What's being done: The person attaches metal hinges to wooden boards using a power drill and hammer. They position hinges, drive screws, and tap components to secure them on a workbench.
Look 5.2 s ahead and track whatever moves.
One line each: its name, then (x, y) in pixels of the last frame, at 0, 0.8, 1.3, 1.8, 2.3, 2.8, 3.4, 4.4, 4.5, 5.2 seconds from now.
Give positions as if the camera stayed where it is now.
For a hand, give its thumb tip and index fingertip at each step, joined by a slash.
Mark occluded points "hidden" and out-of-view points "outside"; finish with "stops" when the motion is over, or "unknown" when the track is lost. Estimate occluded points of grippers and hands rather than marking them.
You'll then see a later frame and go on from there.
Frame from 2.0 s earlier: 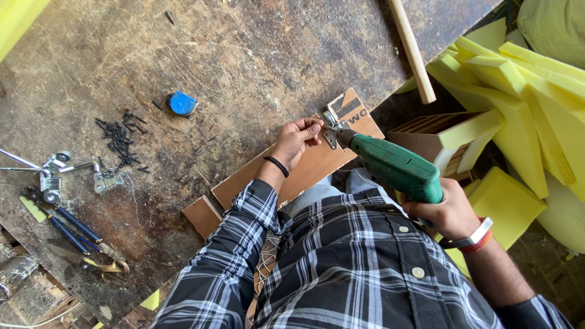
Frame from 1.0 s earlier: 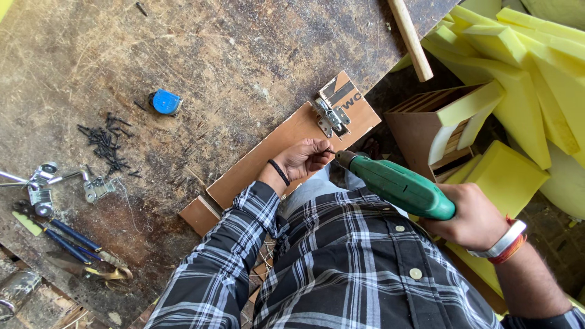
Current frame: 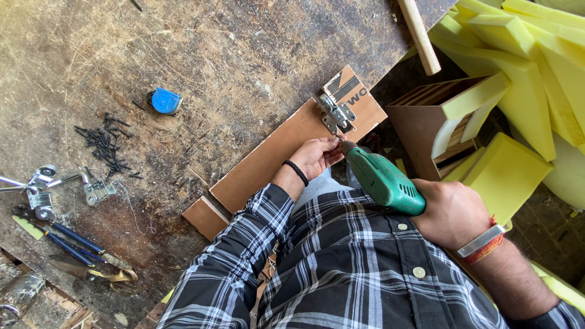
green power drill: (382, 179) (381, 176) (382, 177) (378, 173) (373, 163) (373, 130) (372, 116) (394, 120) (392, 124) (386, 149)
left hand: (335, 138)/(343, 138) (335, 139)/(344, 139) (335, 140)/(344, 139) (334, 140)/(339, 144) (291, 126)/(282, 127) (286, 121)/(281, 124) (286, 114)/(280, 119) (285, 114)/(281, 120) (285, 114)/(281, 120) (289, 122)/(284, 128)
right hand: (402, 211)/(407, 193) (404, 212)/(411, 198) (407, 211)/(409, 196) (405, 206)/(410, 193) (399, 195)/(406, 185) (413, 140)/(421, 133) (424, 116)/(425, 108) (433, 134)/(435, 124) (429, 141)/(432, 129) (436, 157)/(434, 140)

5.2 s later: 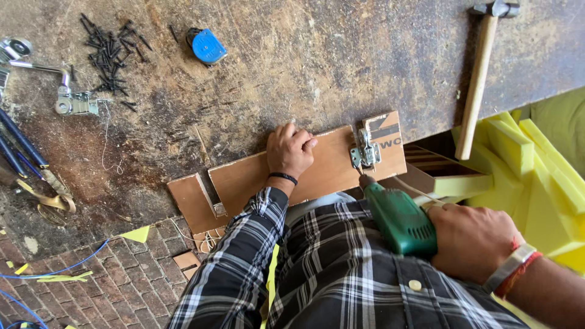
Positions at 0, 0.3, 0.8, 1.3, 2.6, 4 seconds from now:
green power drill: (399, 218) (399, 218) (394, 223) (395, 226) (441, 180) (414, 200)
left hand: (316, 140)/(309, 143) (315, 140)/(307, 143) (317, 142)/(308, 148) (318, 144)/(310, 149) (300, 123)/(297, 115) (322, 83)/(322, 75)
right hand: (441, 252)/(443, 233) (421, 256)/(438, 233) (418, 251)/(434, 242) (412, 262)/(436, 246) (438, 225)/(441, 215) (404, 244)/(406, 228)

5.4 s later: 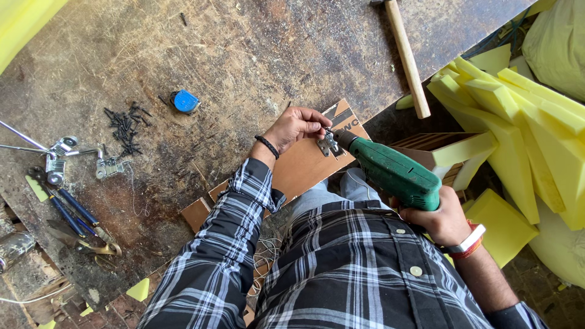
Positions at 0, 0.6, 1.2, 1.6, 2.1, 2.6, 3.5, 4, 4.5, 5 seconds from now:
green power drill: (393, 172) (393, 181) (384, 181) (385, 186) (377, 183) (377, 183) (377, 164) (382, 151) (372, 143) (375, 160)
black screw: (325, 129) (324, 135) (334, 131) (338, 137) (341, 139) (342, 140) hidden hidden hidden hidden
left hand: (317, 125)/(326, 123) (317, 129)/(321, 129) (327, 130)/(334, 131) (336, 136)/(342, 138) (345, 145)/(349, 148) (345, 146)/(349, 150) (362, 150)/(362, 134) (391, 142)/(394, 135) (334, 120)/(340, 111) (299, 116)/(298, 115)
right hand: (404, 217)/(398, 201) (403, 222)/(396, 205) (398, 220)/(398, 198) (398, 221)/(403, 201) (390, 216)/(393, 193) (391, 214)/(394, 192) (387, 191)/(401, 184) (406, 172)/(415, 167) (394, 168)/(403, 156) (389, 198)/(399, 185)

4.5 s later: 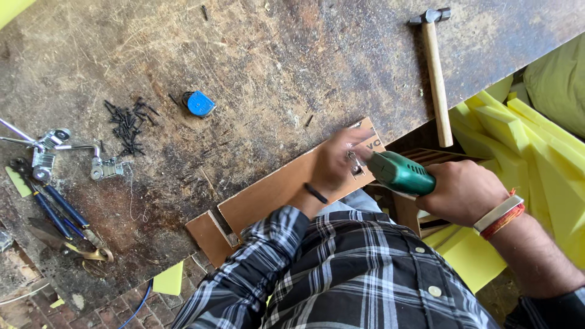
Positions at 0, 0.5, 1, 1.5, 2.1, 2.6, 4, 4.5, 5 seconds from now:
green power drill: (398, 172) (400, 190) (386, 216) (386, 227) (381, 220) (378, 190) (385, 185) (382, 170) (422, 166)
black screw: (308, 121) (315, 122) (335, 167) (340, 171) (342, 169) hidden hidden hidden hidden
left hand: (365, 146)/(368, 134) (314, 128)/(313, 126) (327, 159)/(334, 163) (335, 166)/(340, 170) (338, 168)/(347, 168) (310, 157)/(312, 154) (329, 194)/(330, 183) (326, 191)/(331, 180) (322, 196)/(330, 182)
right hand: (420, 201)/(428, 188) (412, 230)/(421, 218) (400, 255)/(404, 237) (398, 264)/(403, 244) (387, 252)/(397, 240) (410, 215)/(415, 210) (430, 201)/(429, 192) (413, 182)/(421, 169) (455, 193)/(465, 185)

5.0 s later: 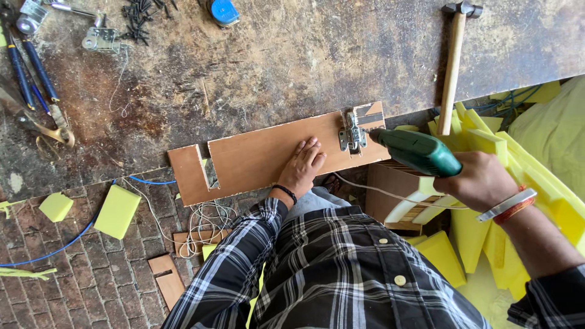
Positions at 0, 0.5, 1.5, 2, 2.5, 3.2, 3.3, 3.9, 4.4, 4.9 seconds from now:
green power drill: (418, 152) (416, 147) (395, 147) (418, 142) (420, 74) (397, 35) stops
slotted wooden board with metal hinge: (278, 154) (278, 154) (278, 154) (279, 154) (253, 99) (232, 74) (228, 74) (231, 69) (236, 68) (241, 74)
wooden-handled hammer: (452, 67) (452, 67) (452, 67) (452, 67) (452, 67) (457, 55) (465, 42) outside (384, 14) (373, 46)
left hand: (311, 166)/(323, 154) (309, 166)/(322, 155) (318, 164)/(326, 156) (311, 163)/(323, 150) (280, 80)/(280, 66) (269, 64)/(248, 29) (268, 60)/(246, 24) (265, 56)/(249, 24) (270, 54)/(254, 24) (271, 58)/(250, 23)
right hand: (440, 184)/(450, 180) (436, 179)/(444, 172) (447, 172)/(446, 167) (436, 169)/(439, 153) (396, 108)/(410, 103) (438, 86)/(454, 83) (451, 78)/(455, 80) (459, 83)/(426, 81) (389, 75)/(375, 97) (382, 76)/(377, 103)

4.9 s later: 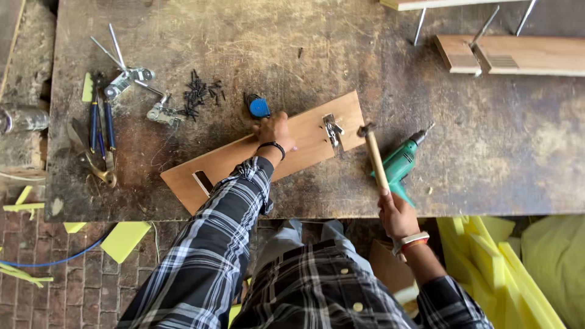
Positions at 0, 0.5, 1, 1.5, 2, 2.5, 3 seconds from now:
slotted wooden board with metal hinge: (267, 151) (267, 150) (268, 151) (266, 154) (224, 163) (222, 179) (226, 185)
wooden-handled hammer: (377, 164) (347, 161) (352, 182) (401, 179) (442, 139) (441, 152) (441, 152)
left hand: (293, 148)/(282, 119) (297, 144)/(286, 119) (297, 146)/(286, 119) (298, 135)/(282, 117) (257, 147)/(244, 143) (261, 179)/(250, 178) (251, 190)/(251, 187)
right hand: (384, 184)/(379, 204) (356, 184)/(359, 203) (362, 206)/(366, 223) (397, 206)/(397, 217) (438, 150)/(450, 140) (335, 148)/(336, 144) (316, 155)/(316, 153)

